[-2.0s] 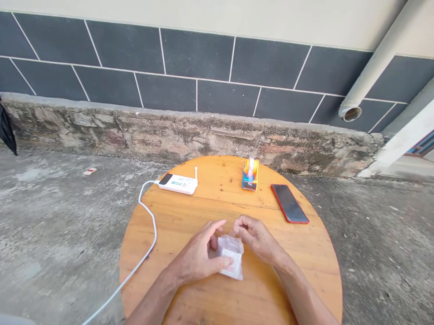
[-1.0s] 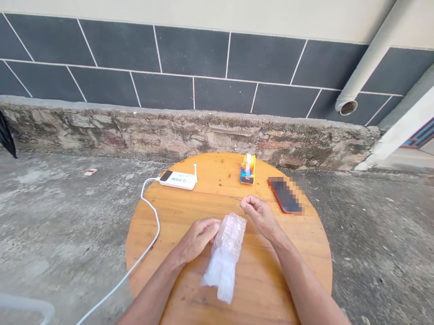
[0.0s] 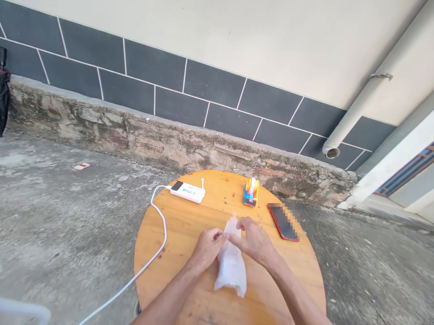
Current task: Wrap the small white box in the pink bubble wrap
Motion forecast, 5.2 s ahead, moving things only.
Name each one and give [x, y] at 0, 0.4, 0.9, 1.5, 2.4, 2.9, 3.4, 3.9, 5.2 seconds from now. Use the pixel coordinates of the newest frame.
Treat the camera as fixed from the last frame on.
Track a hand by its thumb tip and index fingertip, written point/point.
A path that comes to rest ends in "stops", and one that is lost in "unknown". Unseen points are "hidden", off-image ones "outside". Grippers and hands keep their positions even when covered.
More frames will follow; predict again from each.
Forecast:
pink bubble wrap sheet: [231, 259] [236, 255] [236, 253] [241, 252] [235, 248] [233, 247] [237, 275] [228, 280] [229, 277]
small white box with red logo: hidden [230, 270] [230, 266] [236, 260] stops
left hand: [225, 236]/[225, 244] [220, 232]/[217, 244] [222, 232]/[220, 242] [225, 250]/[222, 250] [213, 230]/[212, 232] [211, 231]/[210, 239] [210, 232]/[212, 236] [206, 234]/[210, 233] [212, 228]/[214, 228]
right hand: [232, 231]/[239, 230] [255, 232]/[257, 241] [250, 242]/[250, 249] [257, 241]/[255, 243] [260, 243]/[257, 240] [254, 248]/[251, 246] unknown

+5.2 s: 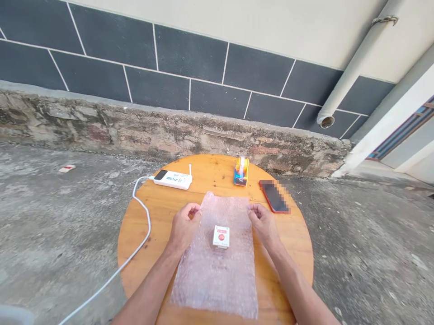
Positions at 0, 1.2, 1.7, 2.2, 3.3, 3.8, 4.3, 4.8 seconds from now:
small white box with red logo: [221, 238] [247, 223] [272, 225] stops
left hand: [198, 211]/[201, 211] [200, 220]/[203, 216] [199, 220]/[202, 216] [200, 219]/[203, 214] [205, 261]/[217, 254] [186, 270]/[197, 264] [191, 271]/[198, 271] [191, 274]/[201, 275]
right hand: [250, 210]/[246, 209] [251, 231]/[247, 212] [252, 244]/[247, 229] [260, 260]/[255, 252] [241, 248]/[238, 236] [244, 252]/[240, 236] [252, 285]/[244, 270] [263, 285]/[254, 276]

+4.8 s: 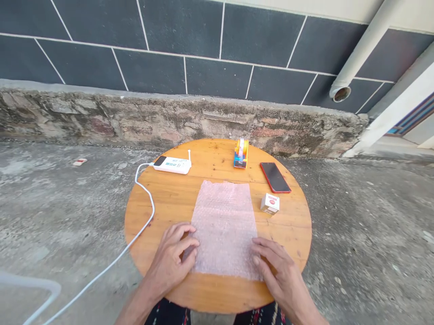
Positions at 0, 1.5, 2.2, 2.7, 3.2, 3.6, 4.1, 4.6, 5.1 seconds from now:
small white box with red logo: [271, 204] [238, 214] [226, 220] stops
left hand: [191, 248]/[200, 249] [207, 265]/[215, 267] [206, 263]/[216, 267] [215, 262]/[213, 269] [221, 255]/[215, 264] [207, 264]/[214, 268] [206, 263]/[215, 267] [209, 264]/[216, 270] [204, 266]/[212, 266]
right hand: [258, 258]/[250, 250] [241, 223]/[240, 203] [231, 230]/[226, 210] [228, 230]/[227, 212] [229, 227]/[229, 211] [230, 229]/[227, 211] [231, 231]/[227, 211] [232, 232]/[227, 209] [241, 246]/[233, 238]

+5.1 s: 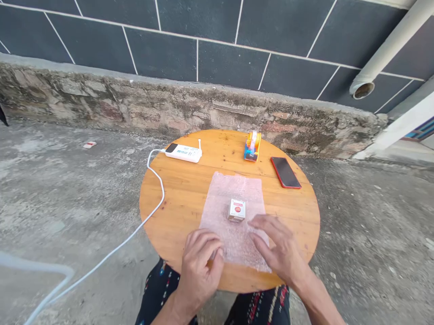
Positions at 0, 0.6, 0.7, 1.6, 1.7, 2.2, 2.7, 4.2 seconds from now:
pink bubble wrap sheet: [234, 219] [236, 214] [236, 211] [238, 199] [237, 200] [239, 199] [238, 193] [239, 194]
left hand: [217, 250]/[225, 250] [207, 259]/[218, 236] [206, 248]/[217, 229] [218, 203]/[219, 207] [215, 204]/[216, 203] [237, 219]/[249, 214] [237, 217]/[247, 213] [216, 205]/[216, 212]
right hand: [253, 235]/[246, 227] [252, 253]/[246, 259] [257, 246]/[252, 252] [256, 206]/[257, 198] [256, 207]/[257, 199] [257, 206]/[257, 199] [252, 221]/[241, 212] [241, 212]/[232, 210]

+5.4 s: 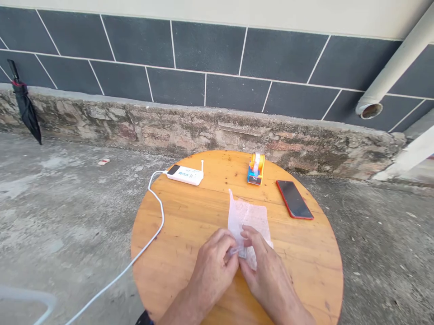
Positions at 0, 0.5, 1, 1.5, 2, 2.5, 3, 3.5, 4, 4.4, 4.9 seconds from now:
pink bubble wrap sheet: [248, 227] [249, 228] [249, 227] [252, 237] [249, 236] [248, 234] [245, 231] [244, 230] [240, 228] [237, 229] [237, 224]
left hand: [230, 253]/[239, 257] [233, 259]/[245, 261] [240, 254]/[249, 259] [236, 253]/[241, 265] [235, 253]/[241, 265] [230, 255]/[241, 265] [237, 253]/[239, 264] [236, 250]/[238, 264] [239, 254]/[241, 264] [233, 254]/[242, 258] [229, 245]/[233, 248]
right hand: [251, 258]/[242, 234] [255, 255]/[246, 233] [256, 254]/[246, 232] [288, 258]/[283, 250] [270, 258]/[271, 264] [260, 253]/[260, 256] [258, 252]/[267, 259] [255, 240]/[260, 247] [244, 235]/[246, 227] [251, 250]/[244, 232] [243, 255]/[238, 226]

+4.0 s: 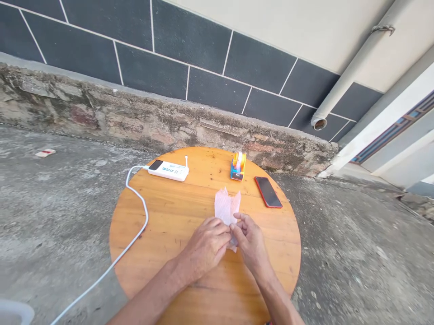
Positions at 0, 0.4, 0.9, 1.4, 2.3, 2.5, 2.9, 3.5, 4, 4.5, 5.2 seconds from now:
pink bubble wrap sheet: [228, 217] [226, 218] [226, 214] [228, 219] [227, 217] [227, 217] [226, 218] [226, 224] [225, 238] stops
left hand: [229, 239]/[230, 247] [223, 240]/[232, 241] [220, 232]/[224, 234] [222, 224]/[228, 229] [220, 223]/[224, 220] [218, 224]/[225, 225] [208, 255]/[229, 226] [211, 247]/[230, 233] [212, 266]/[233, 251] [218, 252]/[226, 255] [218, 247]/[223, 245]
right hand: [232, 223]/[232, 216] [239, 233]/[231, 220] [231, 240]/[226, 216] [231, 241]/[231, 217] [227, 239]/[223, 221] [226, 238]/[222, 222] [227, 237]/[222, 226] [232, 255]/[222, 230] [235, 270]/[221, 246] unknown

